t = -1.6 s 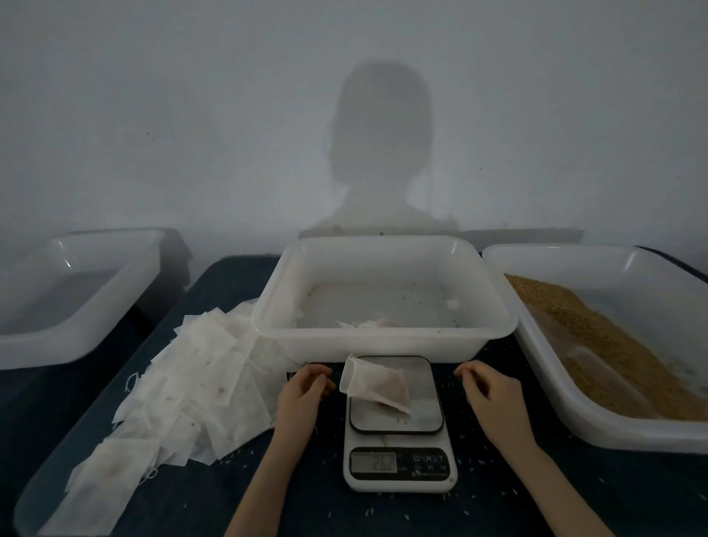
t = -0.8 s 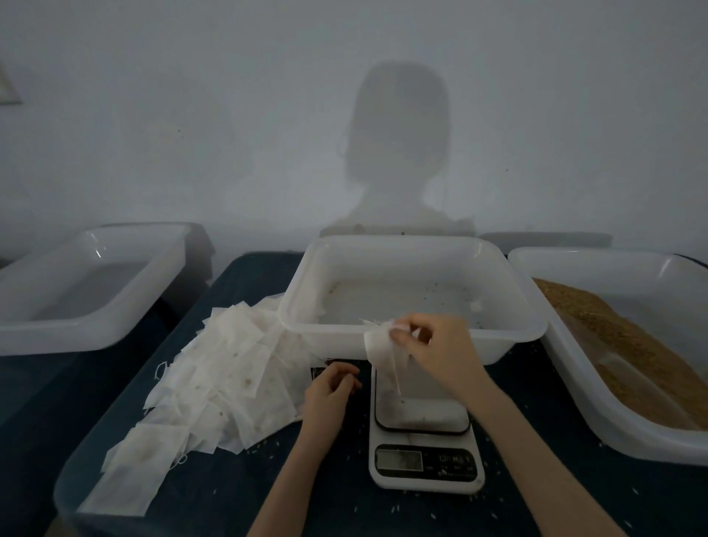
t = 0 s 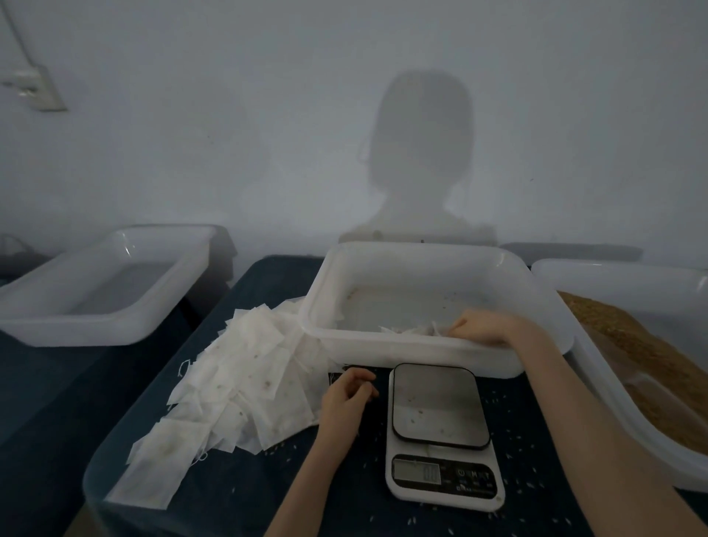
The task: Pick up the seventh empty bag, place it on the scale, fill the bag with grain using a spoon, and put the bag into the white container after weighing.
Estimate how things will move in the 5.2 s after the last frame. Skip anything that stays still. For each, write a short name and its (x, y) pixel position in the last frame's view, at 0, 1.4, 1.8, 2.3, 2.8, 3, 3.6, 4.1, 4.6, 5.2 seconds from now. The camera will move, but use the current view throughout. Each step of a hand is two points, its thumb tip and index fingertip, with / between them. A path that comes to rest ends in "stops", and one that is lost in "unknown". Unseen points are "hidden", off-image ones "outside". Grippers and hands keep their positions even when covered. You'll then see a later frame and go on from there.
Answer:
white drawstring filter bag: hidden (371, 363) (421, 398) (424, 393) (425, 371) (432, 372) (451, 397) (457, 401) (483, 395) (510, 386)
left hand: (366, 386)/(375, 380) (355, 342)/(361, 358) (403, 378)/(409, 363) (414, 371)/(411, 369) (435, 370)/(430, 362) (420, 366)/(424, 372) (441, 388)/(441, 390) (492, 449)/(483, 356) (501, 415)/(495, 387) (531, 405)/(516, 389)
right hand: (443, 330)/(463, 344) (421, 372)/(411, 346) (447, 367)/(437, 374) (410, 411)/(415, 398) (433, 368)/(434, 362) (441, 375)/(446, 381) (438, 379)/(462, 410) (455, 397)/(467, 417) (495, 398)/(485, 395) (636, 378)/(651, 380)

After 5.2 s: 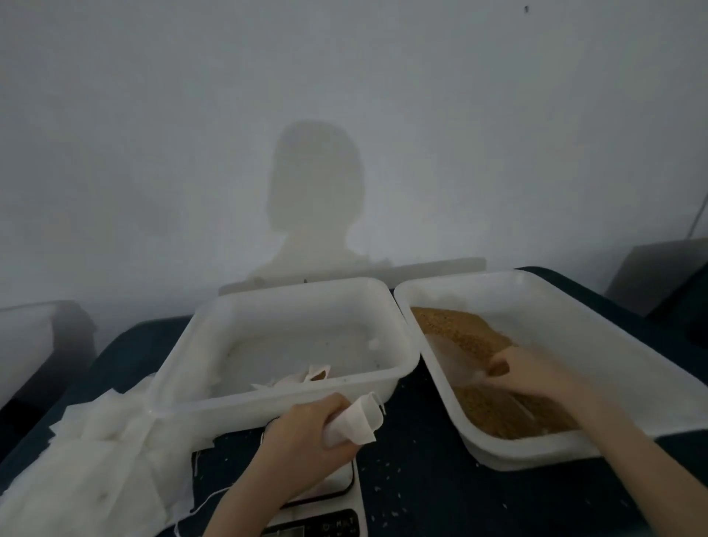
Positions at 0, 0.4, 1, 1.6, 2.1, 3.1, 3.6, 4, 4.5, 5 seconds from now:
white drawstring filter bag: (352, 424) (371, 431) (379, 443) (350, 428) (294, 407) (306, 421) (309, 436) (318, 437) stops
clear plastic scoop: (473, 374) (495, 353) (474, 350) (455, 328) (389, 382) (377, 403) (370, 384) (358, 351) (374, 354) (448, 328)
left hand: (368, 439)/(360, 424) (386, 442)/(376, 441) (396, 455)/(377, 460) (369, 439)/(351, 436) (309, 420)/(292, 412) (326, 434)/(315, 380) (332, 433)/(312, 388) (341, 419)/(332, 409) (341, 416)/(323, 380) (335, 398)/(342, 402)
right hand: (471, 379)/(488, 376) (505, 362)/(514, 362) (486, 357)/(492, 366) (471, 343)/(468, 328) (423, 387)/(402, 371) (410, 402)/(388, 390) (383, 360)/(361, 352) (378, 323)/(361, 345) (420, 333)/(374, 330) (472, 335)/(463, 319)

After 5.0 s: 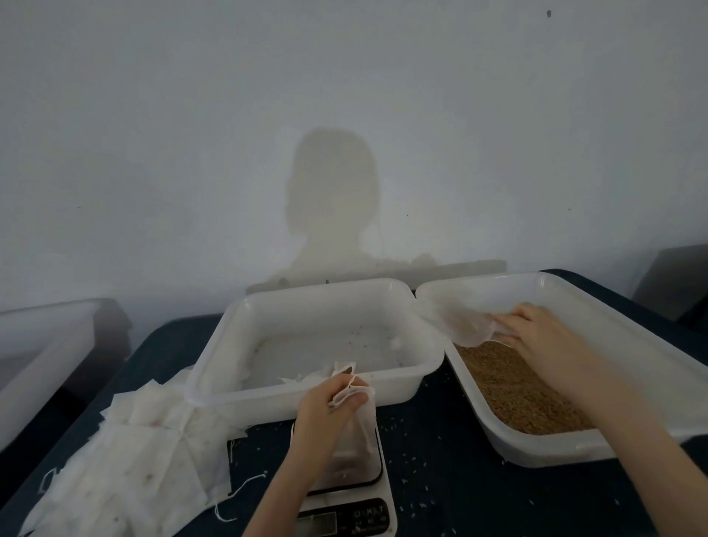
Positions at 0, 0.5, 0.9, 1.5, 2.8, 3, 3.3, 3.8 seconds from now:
white drawstring filter bag: (353, 426) (337, 432) (332, 434) (332, 434) (332, 434) (332, 434) (332, 434) (308, 441)
clear plastic scoop: (473, 328) (499, 375) stops
left hand: (365, 392)/(372, 396) (310, 436)/(331, 437) (267, 441)/(280, 431) (261, 447)/(265, 427) (264, 449)/(275, 437) stops
right hand: (498, 335)/(488, 318) (504, 377)/(525, 391) (402, 405)/(401, 407) (397, 423)/(391, 432) (398, 424)/(390, 431) (398, 424)/(391, 431) (394, 420)/(388, 420) (303, 439)/(292, 409)

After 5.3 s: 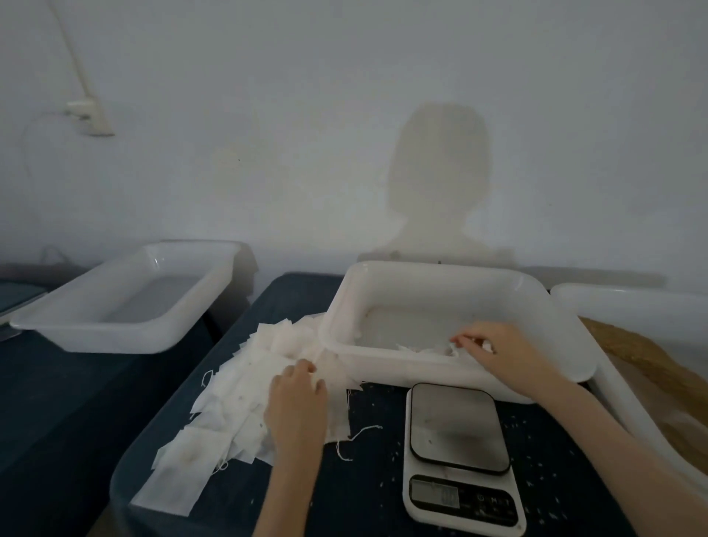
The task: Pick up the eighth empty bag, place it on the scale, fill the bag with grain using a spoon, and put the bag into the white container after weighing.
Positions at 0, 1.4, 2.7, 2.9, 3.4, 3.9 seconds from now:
white drawstring filter bag: (470, 349) (488, 352) stops
white drawstring filter bag: hidden (437, 368) (472, 417) (484, 417) (485, 414) (508, 406)
left hand: (321, 375)/(316, 367) (436, 392)/(432, 391) (473, 422)/(476, 385) (477, 425)/(479, 398) (494, 429)/(486, 395) (523, 422)/(508, 404)
right hand: (459, 339)/(447, 343) (446, 391)/(451, 387) (474, 417)/(496, 439) (490, 418)/(481, 414) (503, 414)/(481, 402) (536, 398)/(531, 392)

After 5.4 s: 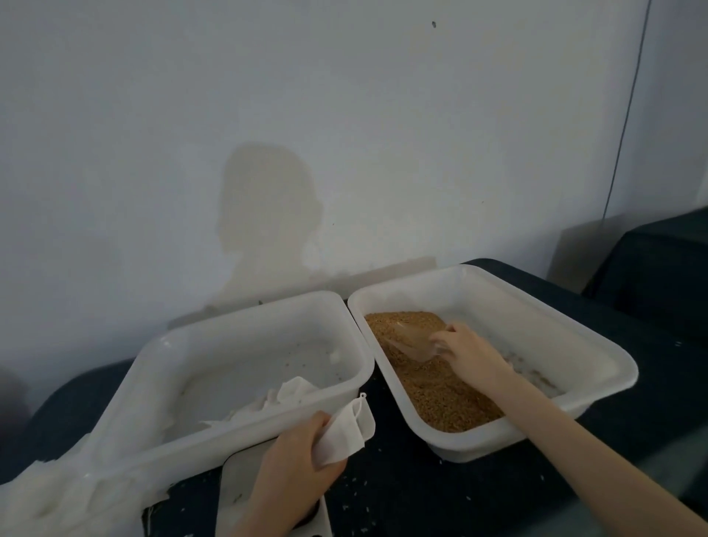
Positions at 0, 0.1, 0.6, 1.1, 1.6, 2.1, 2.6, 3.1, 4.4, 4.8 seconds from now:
white drawstring filter bag: (344, 434) (339, 435) (301, 436) (258, 441) (266, 444) (269, 443) (266, 444) (289, 447) (296, 423) (306, 425)
clear plastic scoop: (423, 344) (423, 339) (380, 346) (348, 400) (339, 403) (331, 408) (330, 406) (312, 376) (389, 346) (464, 363)
left hand: (352, 448)/(340, 441) (347, 450)/(339, 436) (309, 457)/(299, 444) (268, 460)/(250, 441) (276, 461)/(259, 435) (299, 449)/(283, 399) (293, 456)/(281, 404) (316, 440)/(285, 408) (319, 429)/(302, 400) (329, 432)/(312, 399)
right hand: (442, 350)/(427, 336) (442, 345)/(429, 333) (410, 354)/(389, 341) (383, 399)/(365, 384) (367, 396)/(348, 386) (352, 398)/(333, 392) (354, 390)/(327, 387) (325, 341)/(293, 356) (418, 344)/(399, 333) (488, 348)/(463, 352)

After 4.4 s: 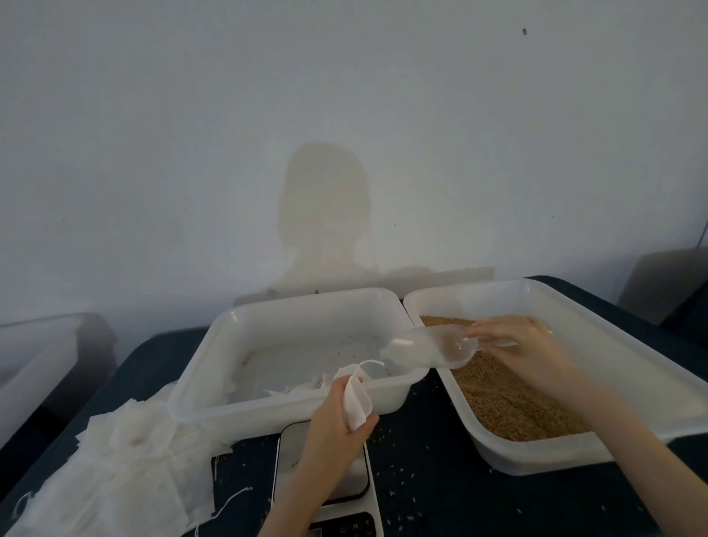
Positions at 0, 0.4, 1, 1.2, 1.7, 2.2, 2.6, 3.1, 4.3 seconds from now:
white drawstring filter bag: (355, 404) (363, 408) (365, 409) (366, 409) (365, 405) (362, 407) (364, 412) (361, 415) (330, 427)
clear plastic scoop: (451, 347) (524, 377) (503, 362) (499, 354) (460, 345) (422, 378) (412, 379) (384, 358) (471, 373)
left hand: (375, 414)/(363, 384) (384, 418)/(371, 385) (386, 420)/(372, 383) (387, 421)/(372, 383) (383, 418)/(374, 384) (384, 418)/(370, 384) (393, 423)/(370, 381) (390, 413)/(367, 383) (327, 410)/(328, 403)
right hand: (479, 349)/(462, 336) (552, 366)/(523, 365) (521, 364)/(505, 354) (520, 359)/(506, 347) (489, 356)/(475, 340) (449, 372)/(424, 362) (440, 360)/(407, 356) (395, 333)/(380, 355) (486, 376)/(482, 375)

